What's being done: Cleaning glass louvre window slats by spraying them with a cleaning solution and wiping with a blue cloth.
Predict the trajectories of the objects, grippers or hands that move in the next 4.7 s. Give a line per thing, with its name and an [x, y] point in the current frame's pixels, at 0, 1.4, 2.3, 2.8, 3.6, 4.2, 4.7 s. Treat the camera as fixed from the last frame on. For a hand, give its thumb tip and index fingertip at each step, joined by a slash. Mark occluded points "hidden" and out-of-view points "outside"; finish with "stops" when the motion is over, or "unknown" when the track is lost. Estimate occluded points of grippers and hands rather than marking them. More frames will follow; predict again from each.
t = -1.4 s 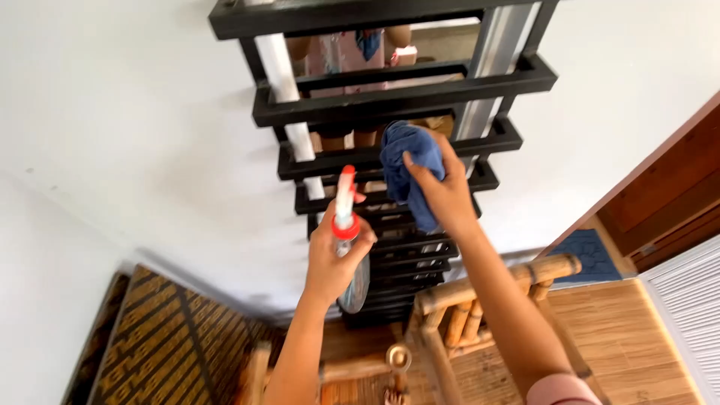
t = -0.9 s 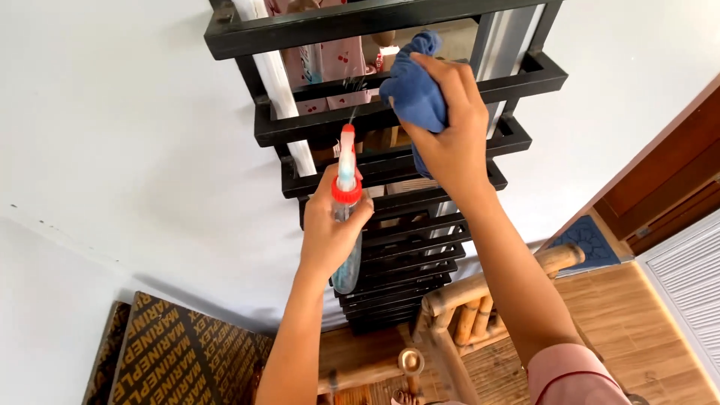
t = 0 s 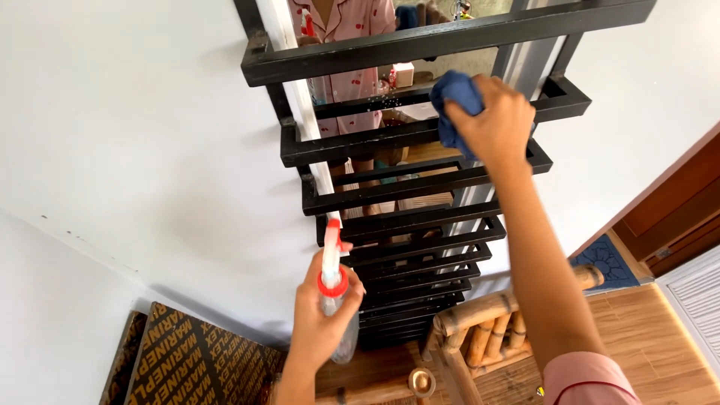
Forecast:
clear spray bottle with red and white nozzle: [335, 298] [327, 326] [332, 311] [321, 293] [363, 249] [357, 240] [369, 230]
blue cloth: [459, 110] [311, 148] [364, 144] [382, 112] [396, 108] outside [407, 37]
left hand: [364, 288]/[353, 248] [352, 316]/[332, 273] [356, 302]/[340, 262] [344, 288]/[332, 247] [388, 248]/[376, 209] [385, 239]/[370, 201] [396, 229]/[383, 190]
right hand: [444, 103]/[456, 93] [297, 167]/[292, 128] [347, 158]/[350, 126] [390, 130]/[361, 124] [399, 125]/[369, 121] [396, 8]/outside [408, 65]/[402, 52]

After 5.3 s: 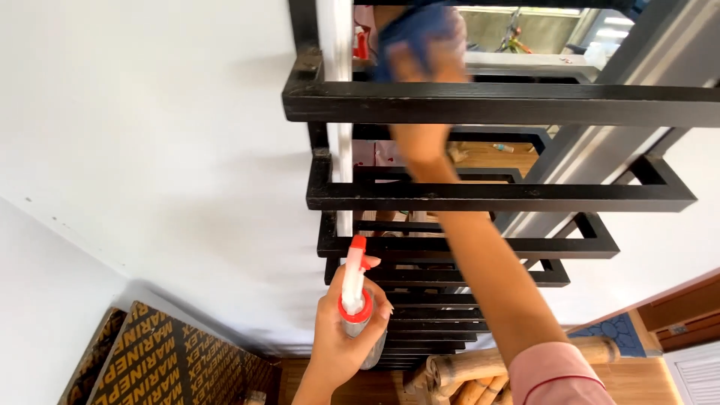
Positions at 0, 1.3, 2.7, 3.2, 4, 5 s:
clear spray bottle with red and white nozzle: [358, 312] [370, 301] [352, 311] [352, 316] [347, 325] [361, 318]
blue cloth: [419, 43] [360, 129] [373, 140] [577, 89] [471, 66] [442, 75]
left hand: [390, 308]/[379, 260] [402, 304]/[394, 251] [383, 313]/[372, 263] [383, 317]/[372, 267] [378, 324]/[367, 272] [391, 318]/[379, 269]
right hand: [393, 57]/[410, 32] [361, 138]/[343, 120] [373, 137]/[355, 126] [529, 100]/[535, 80] [449, 95]/[448, 78] [434, 95]/[441, 63]

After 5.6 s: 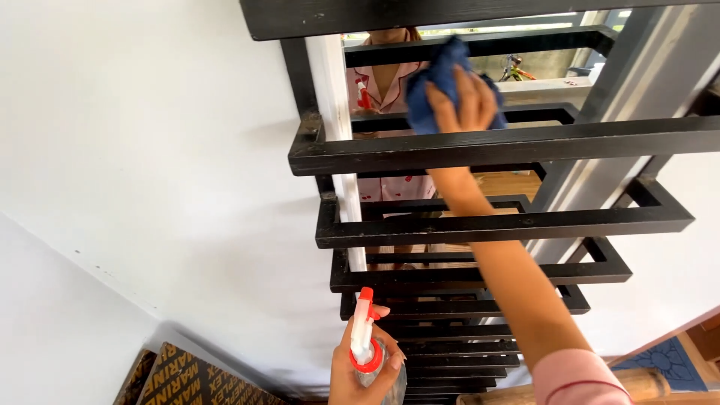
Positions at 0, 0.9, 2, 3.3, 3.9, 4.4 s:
clear spray bottle with red and white nozzle: [370, 358] [352, 350] [277, 394] hidden hidden [410, 346]
blue cloth: [453, 99] [399, 190] [443, 109] [483, 220] [549, 188] [542, 176]
left hand: [398, 357]/[383, 310] [382, 349]/[367, 301] outside/[341, 331] unknown
right hand: [418, 109]/[435, 82] [398, 193]/[381, 185] [426, 133]/[427, 117] [472, 236]/[461, 206] [526, 203]/[557, 174] [554, 181]/[552, 154]

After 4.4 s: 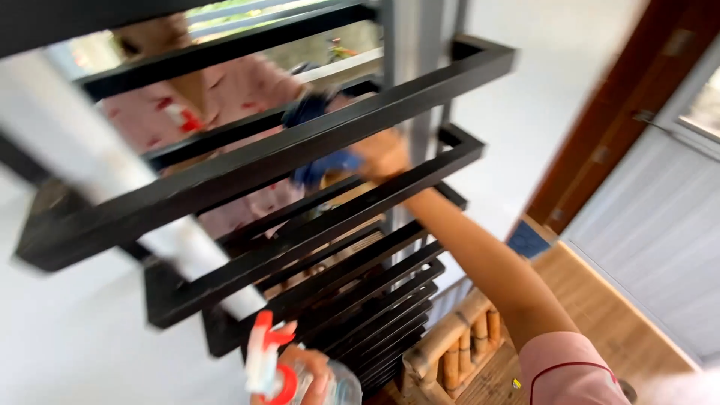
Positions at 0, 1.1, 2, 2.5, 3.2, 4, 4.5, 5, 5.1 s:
clear spray bottle with red and white nozzle: [290, 377] outside outside outside outside outside outside outside outside
blue cloth: [326, 155] [332, 281] [298, 312] [297, 315] [297, 315] [295, 318] [214, 364] [397, 243] [357, 266]
left hand: [326, 393]/[284, 343] outside/[274, 387] outside/[265, 384] outside/[240, 385] outside outside outside outside outside
right hand: [339, 155]/[323, 133] [327, 282]/[330, 263] [291, 311]/[274, 285] [291, 314]/[274, 288] [290, 317]/[275, 289] [287, 319]/[273, 291] [213, 382]/[175, 360] [383, 241]/[381, 225] [353, 260]/[348, 244]

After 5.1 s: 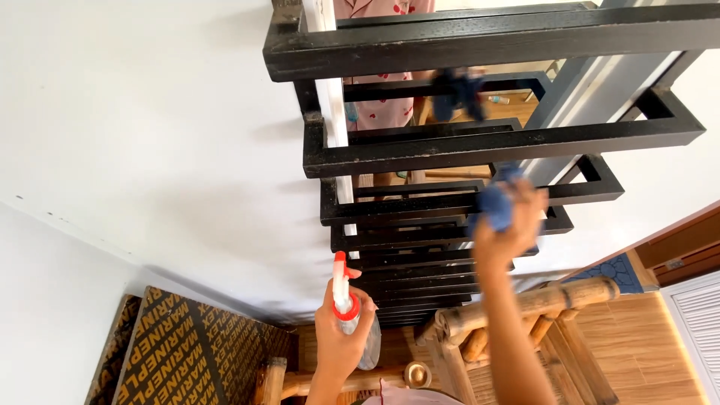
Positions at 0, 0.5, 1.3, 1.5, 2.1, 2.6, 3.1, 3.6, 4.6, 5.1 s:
clear spray bottle with red and white nozzle: [350, 315] [363, 306] [317, 328] [316, 328] [329, 321] [331, 320] [324, 318] [321, 315] [452, 298] [480, 295]
blue cloth: [498, 207] [435, 213] [327, 215] [327, 223] [339, 227] [328, 223] [340, 224] [484, 214] [538, 221] [602, 209]
left hand: [371, 300]/[360, 274] [386, 295]/[376, 264] [339, 314]/[322, 282] [337, 315]/[321, 281] [349, 307]/[336, 276] [351, 307]/[337, 275] [347, 304]/[332, 272] [343, 301]/[328, 269] [477, 298]/[476, 261] [506, 302]/[505, 266]
right hand: [496, 200]/[502, 183] [438, 222]/[440, 193] [314, 222]/[299, 192] [334, 244]/[312, 210] [350, 247]/[321, 213] [336, 239]/[315, 208] [349, 241]/[328, 207] [486, 221]/[478, 193] [546, 227]/[553, 200] [616, 198]/[628, 167]

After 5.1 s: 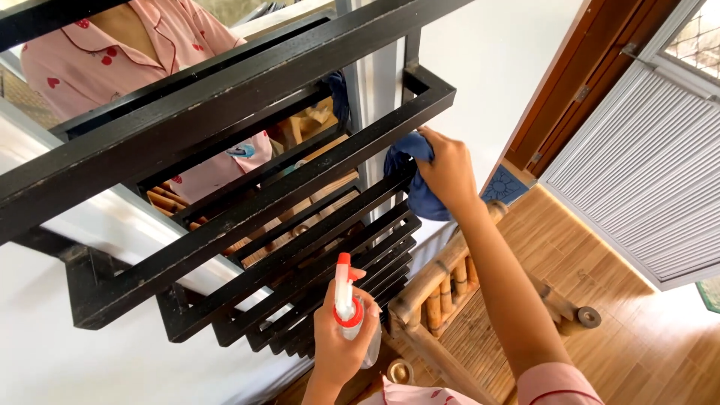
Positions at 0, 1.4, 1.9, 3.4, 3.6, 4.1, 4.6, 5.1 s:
clear spray bottle with red and white nozzle: [350, 316] [327, 339] [300, 360] outside outside outside outside outside
blue cloth: [419, 174] [427, 166] [303, 249] [180, 334] [178, 339] [285, 315] [252, 347] [313, 303]
left hand: [374, 308]/[361, 274] [350, 324]/[333, 290] [327, 341]/[304, 308] outside outside outside/[210, 391] [243, 402]/[215, 381] outside/[200, 403]
right hand: [423, 160]/[416, 131] [428, 146]/[418, 128] [317, 264]/[291, 240] [193, 350]/[135, 329] [193, 361]/[128, 354] [305, 326]/[272, 309] [260, 350]/[233, 332] [324, 298]/[297, 283]

